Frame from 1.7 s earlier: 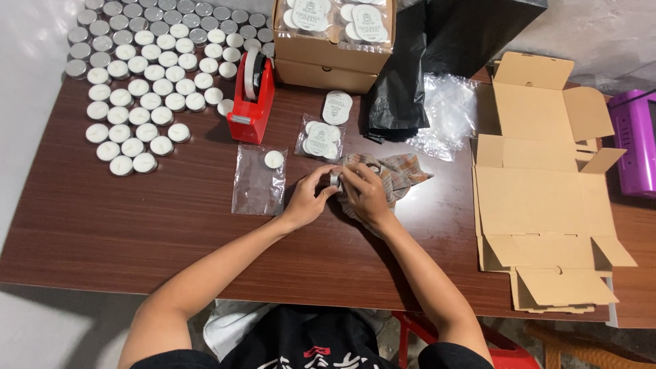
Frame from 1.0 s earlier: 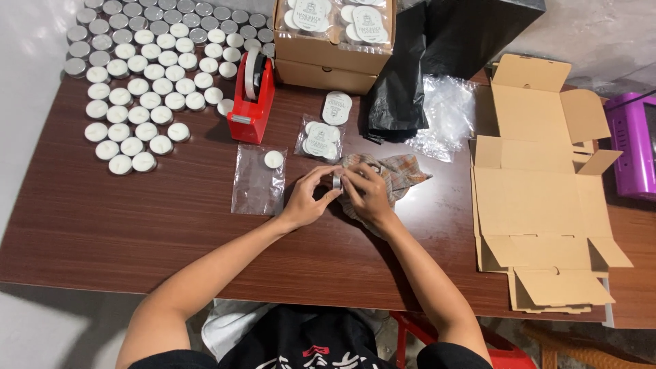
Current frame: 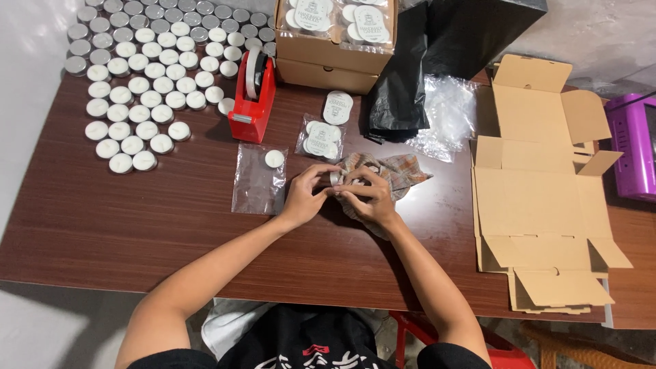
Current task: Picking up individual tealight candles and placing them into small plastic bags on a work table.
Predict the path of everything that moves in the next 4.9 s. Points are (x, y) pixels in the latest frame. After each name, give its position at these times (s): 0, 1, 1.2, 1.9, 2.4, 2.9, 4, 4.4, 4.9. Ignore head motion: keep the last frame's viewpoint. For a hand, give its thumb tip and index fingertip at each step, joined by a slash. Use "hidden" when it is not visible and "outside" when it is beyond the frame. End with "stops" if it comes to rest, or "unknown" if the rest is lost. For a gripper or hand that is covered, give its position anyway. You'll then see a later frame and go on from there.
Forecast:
right hand: (341, 189)/(338, 190) (343, 182)/(343, 182) (342, 182)/(344, 184) (339, 182)/(352, 180) (339, 187)/(340, 193) (343, 176)/(346, 175) (345, 173)/(338, 170) (342, 180)/(336, 180) (341, 181)/(334, 183)

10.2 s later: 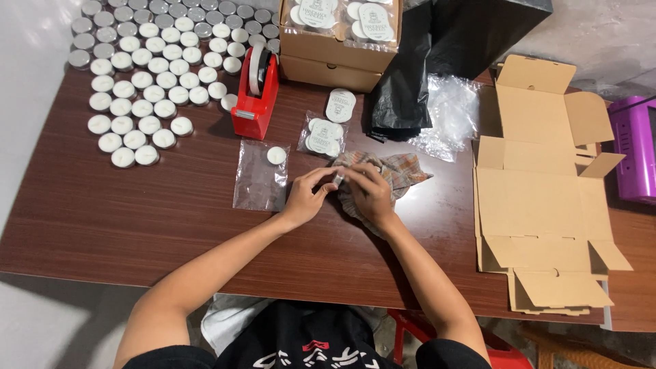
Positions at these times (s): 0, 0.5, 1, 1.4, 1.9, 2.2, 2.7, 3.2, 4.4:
right hand: (347, 173)/(340, 170) (343, 178)/(335, 173) (345, 174)/(342, 170) (346, 176)/(339, 176) (340, 187)/(338, 186) (343, 182)/(342, 182) (344, 175)/(344, 164) (348, 171)/(342, 165) (343, 180)/(342, 178)

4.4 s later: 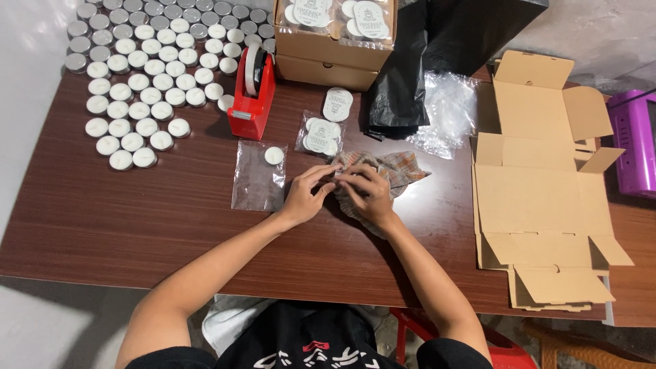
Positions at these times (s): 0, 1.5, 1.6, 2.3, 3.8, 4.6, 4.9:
white tealight candle: (337, 177) (337, 178) (337, 178) (332, 179) (277, 215) (262, 166) (262, 169)
clear plastic bag with candles: (259, 176) (259, 176) (259, 176) (259, 176) (271, 186) stops
left hand: (338, 179)/(340, 164) (338, 180)/(337, 167) (338, 181)/(338, 167) (334, 190)/(332, 160) (265, 205)/(264, 203) (264, 208)/(264, 207) (266, 211)/(263, 208)
right hand: (341, 179)/(339, 177) (345, 171)/(340, 168) (340, 178)/(337, 176) (345, 180)/(348, 164) (286, 217)/(287, 214) (279, 220)/(281, 204) (285, 211)/(290, 199)

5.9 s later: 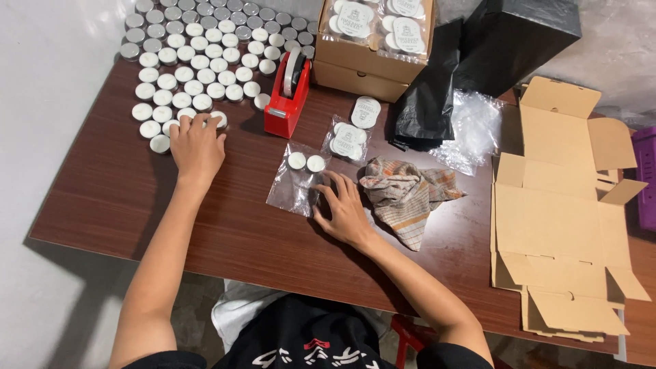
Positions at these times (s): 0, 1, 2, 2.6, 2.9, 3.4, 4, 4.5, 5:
white tealight candle: (217, 120) (327, 179) (364, 176) (365, 171) stops
left hand: (223, 136)/(218, 121) (324, 193)/(327, 171) (364, 180)/(369, 165) (368, 181)/(368, 164) (366, 179)/(365, 163) (366, 180)/(366, 165) (366, 184)/(366, 166) (362, 176)/(361, 157) (366, 177)/(368, 162)
right hand: (316, 206)/(314, 186) (385, 178)/(387, 165) (375, 176)/(370, 173) (374, 170)/(368, 162) (375, 169)/(369, 162) (375, 169)/(368, 163) (376, 168)/(367, 160) (372, 167)/(367, 161) (369, 174)/(364, 172)

